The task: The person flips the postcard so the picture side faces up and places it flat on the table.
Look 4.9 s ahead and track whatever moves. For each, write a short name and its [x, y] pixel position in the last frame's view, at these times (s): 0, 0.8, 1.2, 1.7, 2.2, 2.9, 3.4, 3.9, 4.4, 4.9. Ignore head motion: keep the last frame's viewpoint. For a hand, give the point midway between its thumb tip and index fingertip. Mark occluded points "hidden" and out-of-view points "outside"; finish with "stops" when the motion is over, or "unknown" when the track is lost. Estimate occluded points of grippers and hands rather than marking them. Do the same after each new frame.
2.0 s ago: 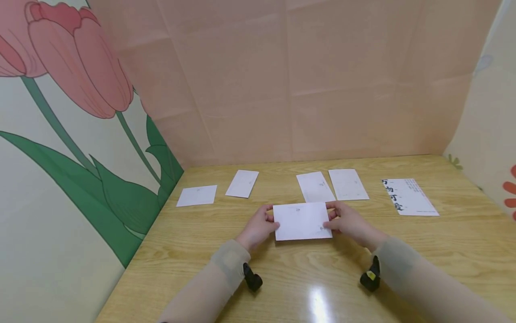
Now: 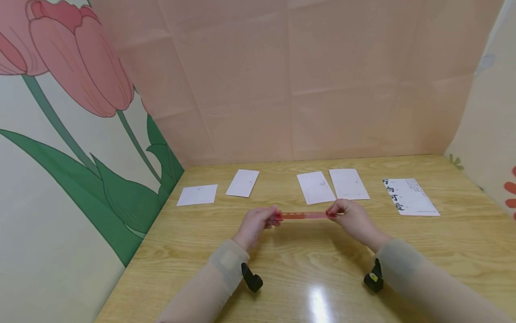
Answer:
red and white postcard with two lines of text: [305, 215] [304, 216] [301, 214] [301, 217] [301, 224] [301, 228] [301, 229] [301, 231] [301, 231] [296, 228]
left hand: [289, 210] [291, 214] [289, 214] [290, 216] [287, 216] [289, 221] [288, 224] [289, 224] [322, 252] [315, 252]
right hand: [339, 217] [338, 217] [336, 212] [334, 210] [331, 216] [329, 221] [329, 224] [330, 226] [330, 226] [329, 221]

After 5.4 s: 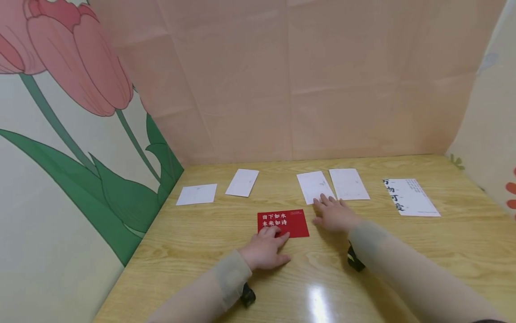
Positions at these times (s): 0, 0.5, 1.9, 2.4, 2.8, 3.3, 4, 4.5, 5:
red and white postcard with two lines of text: [282, 223] [275, 218] [282, 185] [281, 179] stops
red and white postcard with four lines of text: [315, 188] [316, 191] [332, 219] [332, 220] [332, 220] [328, 231] [317, 236] [306, 235] [298, 240]
left hand: [301, 248] [292, 241] [298, 197] [297, 191] [297, 196] [324, 224] [312, 230] [298, 238] [291, 246]
right hand: [324, 210] [321, 218] [342, 256] [343, 258] [341, 258] [340, 267] [343, 264] [339, 251] [333, 253]

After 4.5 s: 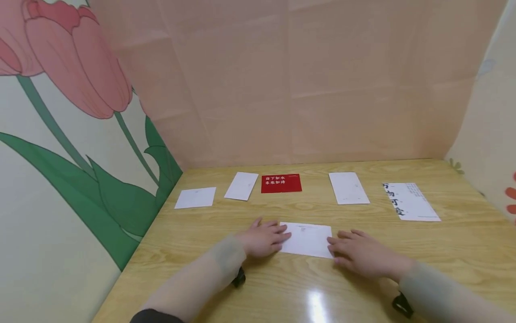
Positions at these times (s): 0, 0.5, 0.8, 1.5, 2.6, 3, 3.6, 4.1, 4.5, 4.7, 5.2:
red and white postcard with four lines of text: [306, 240] [298, 245] [300, 248] [301, 249] [301, 249] [301, 249] [301, 248] [301, 248] [300, 247] [300, 246] [297, 242]
left hand: [297, 242] [291, 251] [292, 254] [293, 250] [290, 243] [290, 242] [290, 242] [290, 241] [289, 236] [289, 235] [285, 231]
right hand: [339, 256] [333, 257] [334, 261] [328, 246] [327, 241] [327, 241] [327, 241] [327, 241] [328, 241] [327, 239] [325, 233]

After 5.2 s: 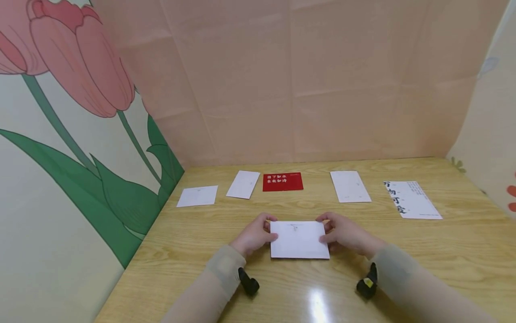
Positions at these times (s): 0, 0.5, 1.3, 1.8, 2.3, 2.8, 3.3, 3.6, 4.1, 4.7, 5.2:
red and white postcard with four lines of text: [299, 240] [299, 234] [299, 228] [298, 222] [301, 223] [298, 220] [297, 222] [298, 227] [298, 230] [298, 234] [298, 236]
left hand: [287, 229] [286, 223] [285, 223] [281, 216] [286, 220] [286, 222] [285, 223] [285, 222] [285, 222] [286, 226] [286, 230]
right hand: [327, 231] [327, 226] [328, 220] [329, 215] [332, 222] [335, 219] [330, 216] [330, 220] [328, 225] [327, 229] [327, 233]

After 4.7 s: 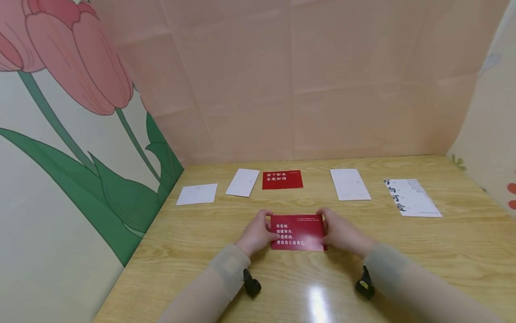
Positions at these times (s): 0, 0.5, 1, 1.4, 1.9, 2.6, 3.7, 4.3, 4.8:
red and white postcard with four lines of text: [298, 232] [297, 234] [298, 236] [298, 235] [298, 235] [295, 230] [284, 206] [283, 204] [282, 202]
white postcard: [350, 184] [350, 184] [350, 184] [350, 184] [350, 184] [350, 184] [350, 184] [350, 188] [351, 198]
left hand: [286, 224] [285, 229] [285, 228] [300, 236] [321, 261] [316, 256] [303, 224] unknown
right hand: [326, 228] [326, 231] [327, 232] [327, 232] [327, 232] [330, 223] [345, 203] [347, 207] [350, 221]

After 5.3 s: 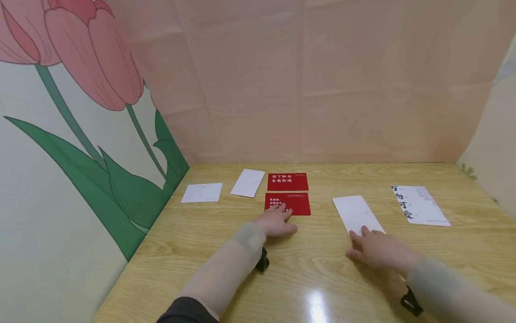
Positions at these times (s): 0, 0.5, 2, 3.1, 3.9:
white postcard: [359, 216] [357, 232] [316, 255] [306, 255] [304, 255]
right hand: [357, 244] [362, 267] [346, 282] [333, 255] [333, 250]

